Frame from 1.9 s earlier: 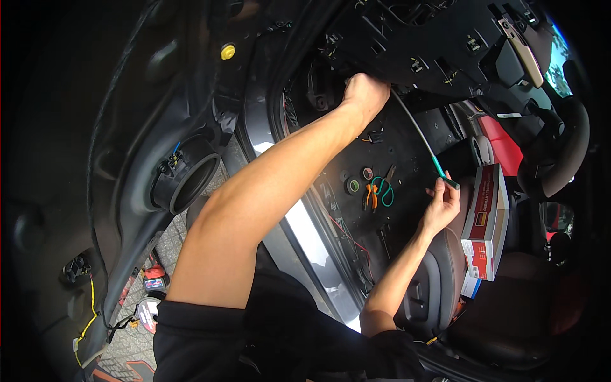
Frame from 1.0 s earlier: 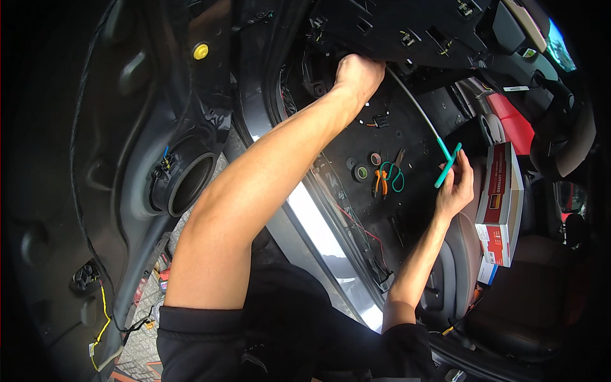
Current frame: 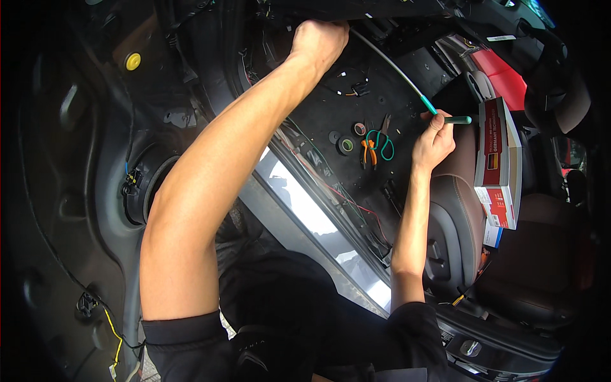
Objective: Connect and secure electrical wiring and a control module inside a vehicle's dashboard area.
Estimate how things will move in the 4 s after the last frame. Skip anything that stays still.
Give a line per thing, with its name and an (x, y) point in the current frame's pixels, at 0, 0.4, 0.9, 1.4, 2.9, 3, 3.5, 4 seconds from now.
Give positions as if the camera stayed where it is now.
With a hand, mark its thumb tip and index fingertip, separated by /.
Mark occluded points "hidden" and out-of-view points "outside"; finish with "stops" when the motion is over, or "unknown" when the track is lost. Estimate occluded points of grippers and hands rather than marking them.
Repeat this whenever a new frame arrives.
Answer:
teal T-handle socket wrench: (406, 79) (404, 78) (400, 76) (399, 78) (350, 116) stops
black cloth-wrapped cable: hidden hidden hidden hidden (325, 36) (354, 29) (355, 15) (352, 20)
left hand: (335, 29)/(331, 20) (334, 30)/(330, 20) (336, 35)/(327, 26) (325, 34)/(327, 24) (249, 137)/(245, 128) (245, 152)/(240, 142) (306, 88)/(305, 60) (356, 58)/(333, 17)
right hand: (439, 111)/(431, 112) (443, 109)/(426, 112) (445, 107)/(423, 112) (444, 106)/(421, 114) (327, 36)/(335, 27) (351, 25)/(356, 19) (357, 17)/(358, 19) (353, 28)/(357, 21)

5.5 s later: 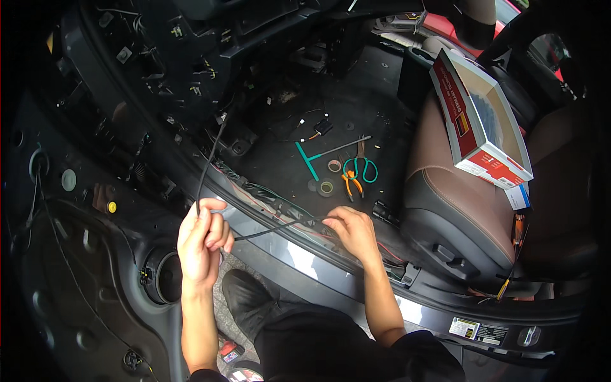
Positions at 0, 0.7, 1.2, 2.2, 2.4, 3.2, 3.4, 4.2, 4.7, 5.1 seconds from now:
black cloth-wrapped cable: (212, 229) (268, 235) (248, 273) (252, 145) (255, 120) (263, 115) (255, 103) (261, 111) (254, 112) (327, 81)
left hand: (205, 207)/(227, 206) (269, 246)/(268, 245) (272, 264)/(280, 247) (266, 115)/(253, 102) (231, 139)/(234, 131) (259, 78)/(256, 68) (261, 65)/(264, 70) (264, 70)/(261, 70) (240, 140)/(251, 129) (262, 104)/(256, 100)
right hand: (329, 218)/(330, 215) (329, 214)/(332, 202) (320, 219)/(318, 198) (266, 116)/(261, 104) (262, 103)/(257, 90) (263, 89)/(255, 71) (311, 58)/(310, 45) (303, 47)/(291, 40) (357, 39)/(352, 42) (388, 142)/(382, 140)

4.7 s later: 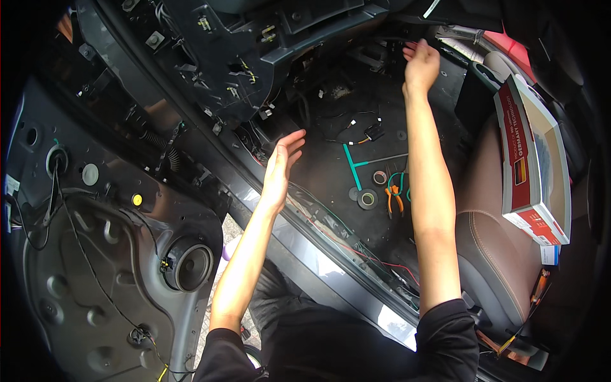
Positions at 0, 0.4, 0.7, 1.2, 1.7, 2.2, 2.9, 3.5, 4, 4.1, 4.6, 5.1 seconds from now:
black cloth-wrapped cable: (304, 107) (384, 83) (399, 93) (416, 89) (294, 91) (316, 143) (305, 196) (324, 136) (341, 134) (328, 135) (258, 164) (271, 151)
left hand: (284, 141)/(298, 129) (312, 106)/(307, 98) (326, 89)/(320, 73) (324, 116)/(302, 91) (322, 118)/(298, 90) (296, 180)/(300, 156) (312, 149)/(327, 172) (304, 103)/(324, 114) (274, 198)/(268, 169) (268, 204)/(267, 183) (239, 225)/(242, 212) (264, 151)/(263, 138)
right hand: (422, 45)/(416, 47) (438, 159)/(433, 156) (440, 179)/(441, 178) (451, 166)/(451, 162) (452, 165)/(454, 157) (337, 91)/(317, 87) (327, 197)/(328, 182) (336, 153)/(337, 147) (347, 158)/(353, 137) (333, 160)/(336, 142) (295, 95)/(293, 86) (315, 97)/(315, 85)

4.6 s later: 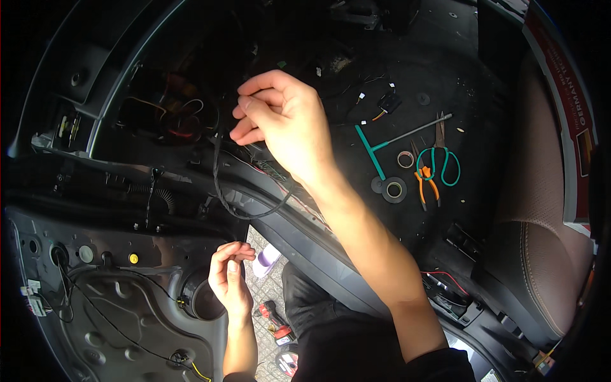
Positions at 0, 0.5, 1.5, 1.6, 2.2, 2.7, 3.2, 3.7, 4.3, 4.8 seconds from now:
black cloth-wrapped cable: (224, 202) (253, 172) (299, 150) (300, 154) (277, 120) (279, 123) (278, 54) hidden hidden hidden
left hand: (234, 262)/(238, 244) (257, 163)/(252, 148) (263, 79)/(264, 74) (263, 81)/(265, 75) (242, 94)/(241, 89) (280, 156)/(269, 139) (283, 109)/(272, 98) (303, 199)/(303, 184) (296, 207)/(299, 201) (296, 210)/(299, 204)
right hand: (243, 102)/(241, 91) (283, 89)/(279, 74) (296, 74)/(296, 71) (292, 75)/(291, 70) (260, 85)/(264, 77) (267, 71)/(267, 70) (325, 37)/(322, 38) (370, 10)/(362, 8) outside outside

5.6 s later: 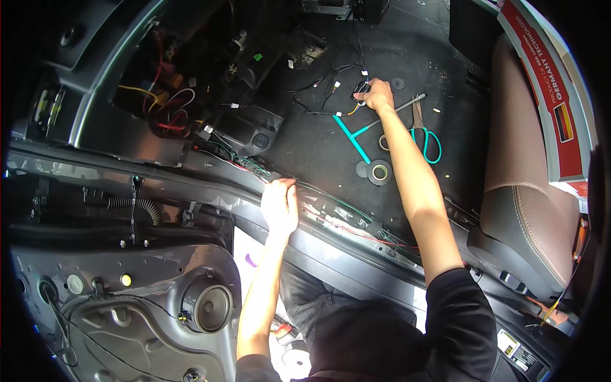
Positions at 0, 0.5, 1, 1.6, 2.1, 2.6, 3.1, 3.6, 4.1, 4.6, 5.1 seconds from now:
black cloth-wrapped cable: (296, 91) (305, 66) (295, 83) (303, 86) (301, 74) (302, 77) (309, 87) (304, 89) (300, 91) (302, 97) (304, 103)
small black control module: (363, 89) (365, 79) (377, 67) (373, 66) (371, 65) (369, 64) (372, 62) (367, 68) (363, 74) (361, 70) (353, 63)
left hand: (293, 187)/(293, 179) (318, 70)/(309, 68) (310, 69)/(322, 64) (353, 70)/(349, 61) (345, 48)/(348, 48) (357, 68)/(357, 57) (360, 72)/(354, 49) (355, 70)/(356, 68) (351, 74)/(353, 71) (351, 69)/(343, 54) (354, 74)/(349, 55)
right hand: (353, 94)/(370, 83) (362, 80)/(362, 79) (366, 75)/(370, 64) (354, 81)/(361, 65) (356, 79)/(359, 65) (359, 79)/(363, 62) (361, 81)/(368, 61) (355, 80)/(360, 68) (351, 82)/(357, 75) (355, 83)/(360, 72) (361, 79)/(359, 67)

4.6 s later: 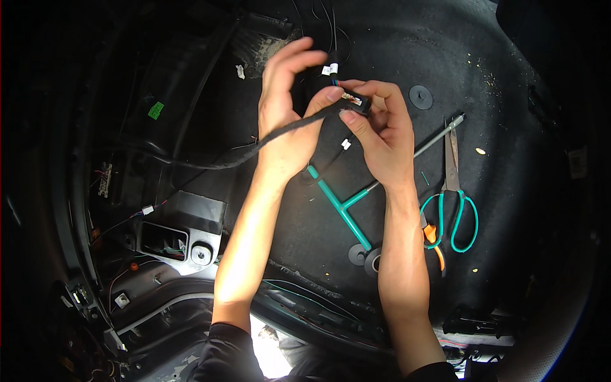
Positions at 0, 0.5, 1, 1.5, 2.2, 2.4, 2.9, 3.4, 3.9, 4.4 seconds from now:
black cloth-wrapped cable: (252, 152) (257, 161) (260, 170) (243, 136) (248, 123) (276, 64) hidden hidden hidden hidden
small black control module: (354, 101) (336, 86) (338, 86) (347, 67) (363, 92) (421, 84) (406, 91) (391, 98) stops
left hand: (333, 89)/(315, 57) (341, 97)/(329, 55) (342, 101)/(330, 59) (303, 73)/(304, 39) (274, 85)/(270, 89) (268, 95)/(255, 82) (273, 365)/(269, 357) (302, 359)/(301, 353) outside/(295, 373) outside
right hand: (343, 113)/(352, 90) (356, 106)/(349, 79) (360, 101)/(350, 76) (383, 89)/(376, 68) (362, 100)/(378, 77) (417, 81)/(421, 70) (362, 78)/(394, 50) (356, 314)/(357, 280) unknown

